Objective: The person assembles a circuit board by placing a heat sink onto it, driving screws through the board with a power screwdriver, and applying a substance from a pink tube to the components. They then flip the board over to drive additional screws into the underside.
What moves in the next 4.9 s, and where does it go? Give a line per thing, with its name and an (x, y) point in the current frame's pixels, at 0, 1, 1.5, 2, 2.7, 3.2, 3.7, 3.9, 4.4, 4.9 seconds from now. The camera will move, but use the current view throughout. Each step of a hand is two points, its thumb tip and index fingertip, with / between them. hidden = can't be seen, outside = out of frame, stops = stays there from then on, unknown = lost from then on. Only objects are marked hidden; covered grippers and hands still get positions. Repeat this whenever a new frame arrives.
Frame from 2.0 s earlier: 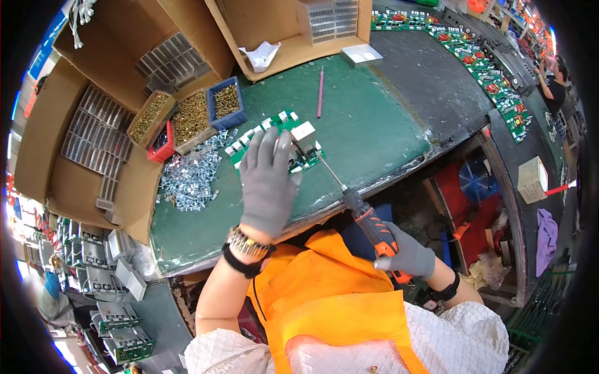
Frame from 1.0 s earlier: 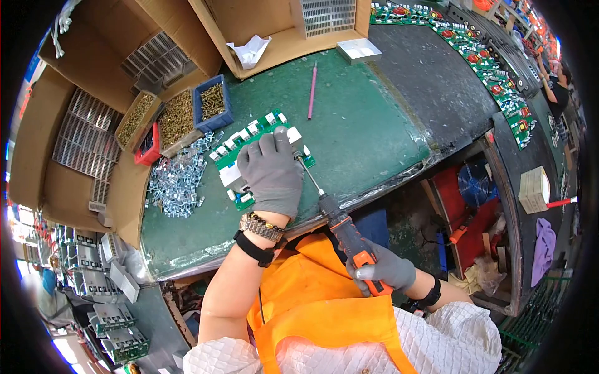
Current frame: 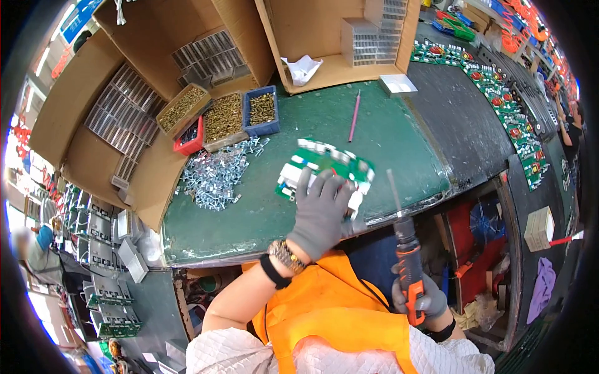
orange and black power screwdriver: (409, 262) (390, 233) (358, 241) (318, 248) (306, 249) (313, 238) (316, 239) (313, 244) (332, 258) (327, 252)
green circuit board: (327, 178) (285, 161) stops
small aluminium heat sink: hidden hidden hidden hidden hidden hidden hidden (137, 171) (223, 140) (249, 148)
small brass screw: hidden hidden hidden (224, 169) (235, 190) (255, 172) (259, 169) (252, 173) (267, 180) (264, 170)
left hand: (358, 220)/(353, 186) (232, 126)/(233, 121) (216, 118)/(212, 115) (216, 168)/(222, 166) (199, 192)/(203, 184) (130, 188)/(130, 187) (139, 195)/(127, 185) (145, 178)/(131, 167) (209, 122)/(226, 115) (250, 141)/(260, 137)
right hand: (414, 307)/(391, 273) (397, 278)/(380, 240) (364, 298)/(349, 246) (326, 300)/(318, 249) (323, 297)/(309, 252) (325, 289)/(315, 245) (327, 292)/(319, 245) (324, 295)/(314, 248) (329, 305)/(334, 258) (325, 293)/(327, 255)

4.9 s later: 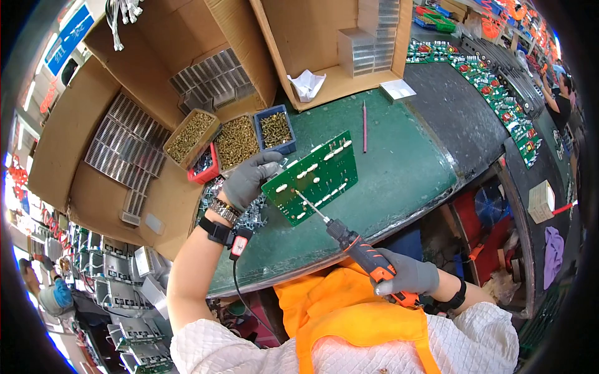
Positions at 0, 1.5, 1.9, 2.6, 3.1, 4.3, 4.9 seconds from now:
orange and black power screwdriver: (368, 258) (369, 259) (368, 256) (361, 262) (358, 261) (380, 258) (369, 265)
left hand: (277, 165)/(284, 160) (283, 185)/(282, 181) (284, 187)/(287, 177) (285, 183)/(284, 179) (285, 185)/(286, 174) (229, 144)/(229, 141) (259, 200)/(263, 186)
right hand: (375, 294)/(365, 261) (379, 297)/(368, 263) (378, 296)/(368, 260) (373, 299)/(370, 288) (380, 304)/(366, 294) (400, 305)/(377, 263) (392, 317)/(370, 268)

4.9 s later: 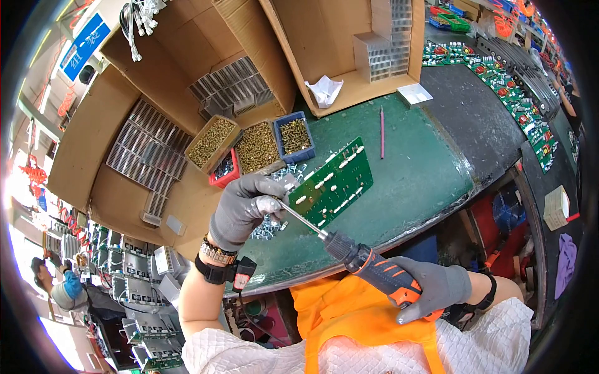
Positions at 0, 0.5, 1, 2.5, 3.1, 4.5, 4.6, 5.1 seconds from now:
orange and black power screwdriver: (380, 271) (383, 277) (386, 271) (385, 283) (396, 267) (406, 206) (414, 199) (411, 177)
green circuit board: (331, 184) (331, 184) (331, 184) (320, 194) stops
small brass screw: (280, 202) (281, 216) (299, 210) hidden hidden hidden hidden hidden
small brass screw: hidden hidden hidden hidden hidden (337, 125) (354, 117) (366, 105)
left hand: (276, 206)/(280, 193) (276, 218)/(283, 211) (285, 206)/(277, 155) (277, 183)/(285, 166) (257, 147)/(257, 143) (205, 104)/(203, 101) (205, 105)/(204, 102) (216, 104)/(213, 106)
right hand: (397, 322)/(381, 274) (407, 326)/(385, 284) (403, 316)/(388, 281) (409, 332)/(394, 306) (412, 312)/(393, 270) (428, 253)/(399, 218) (433, 240)/(404, 208) (428, 215)/(409, 198)

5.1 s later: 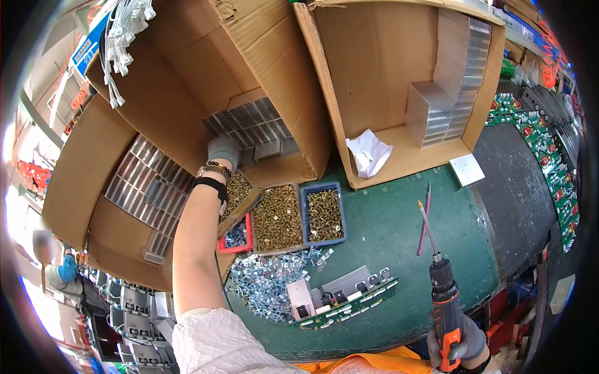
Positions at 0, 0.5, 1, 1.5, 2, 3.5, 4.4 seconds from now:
orange and black power screwdriver: (446, 309) (445, 304) (450, 325) (411, 368) (403, 369) outside outside
medium finned aluminium heat sink: hidden (238, 148) (250, 133) (325, 270) (335, 287) hidden (329, 290)
small brass screw: (420, 204) (424, 198) (437, 214) (355, 309) (359, 310) (369, 323) hidden
left hand: (232, 148)/(230, 148) (230, 141)/(232, 134) (244, 147)/(240, 128) (329, 256)/(334, 251) (346, 293)/(354, 273) (345, 298)/(350, 276) (311, 251)/(309, 222)
right hand: (446, 358)/(435, 326) (450, 350)/(433, 308) outside/(439, 329) outside/(410, 368) outside/(399, 371) outside outside

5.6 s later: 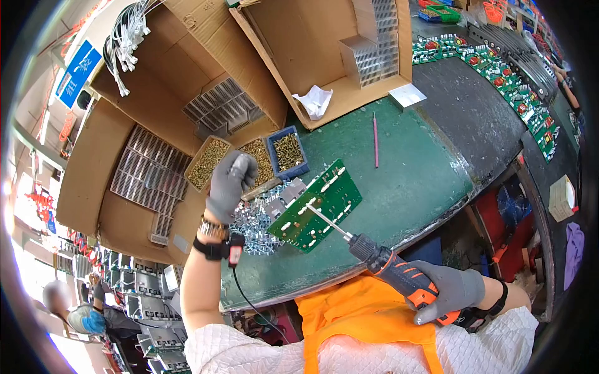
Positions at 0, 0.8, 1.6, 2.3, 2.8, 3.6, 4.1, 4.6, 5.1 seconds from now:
orange and black power screwdriver: (397, 273) (391, 279) (383, 271) (364, 282) (374, 297) (387, 279) (367, 281) (375, 280) (369, 285)
small brass screw: hidden (291, 218) (305, 218) (299, 217) hidden hidden hidden hidden hidden
small brass screw: hidden hidden hidden hidden hidden hidden (263, 215) (272, 234) (270, 237)
left hand: (247, 160)/(252, 161) (291, 225)/(291, 215) (299, 209)/(295, 167) (299, 209)/(301, 174) (288, 215)/(292, 173) (252, 161)/(250, 161) (254, 207)/(265, 208) (265, 219)/(270, 227) (265, 226)/(269, 234)
right hand: (415, 324)/(398, 276) (414, 328)/(397, 283) (395, 310)/(386, 277) (370, 318)/(371, 304) (391, 336)/(384, 317) (400, 326)/(388, 281) (383, 337)/(369, 284) (394, 327)/(380, 280) (387, 332)/(375, 282)

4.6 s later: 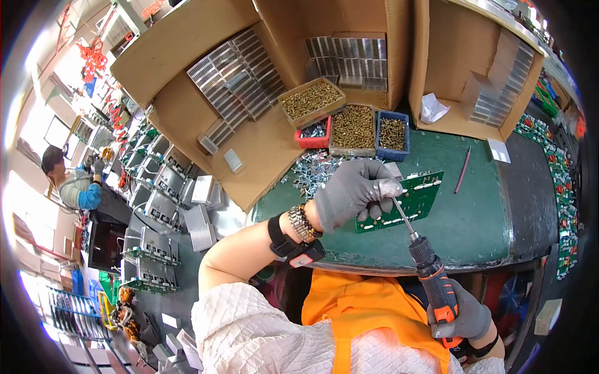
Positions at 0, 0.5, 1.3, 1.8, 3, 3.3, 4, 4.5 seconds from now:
orange and black power screwdriver: (435, 285) (428, 287) (449, 266) (451, 267) (455, 282) (456, 274) stops
large flat aluminium heat sink: (199, 227) (199, 227) (196, 223) (241, 226) (431, 146) (432, 161) (449, 172) (451, 171)
small brass screw: (393, 198) (386, 201) (419, 167) (423, 166) (439, 197) stops
left hand: (399, 181)/(392, 192) (390, 187)/(384, 197) (215, 235)/(187, 230) (239, 221)/(226, 225) (416, 127)/(415, 117) (425, 154)/(424, 151) (440, 184)/(430, 179) (444, 185)/(432, 177)
right hand: (433, 334)/(434, 288) (429, 336)/(427, 288) (452, 306)/(446, 270) (451, 312)/(446, 271) (452, 317)/(450, 284) (454, 306)/(448, 275) stops

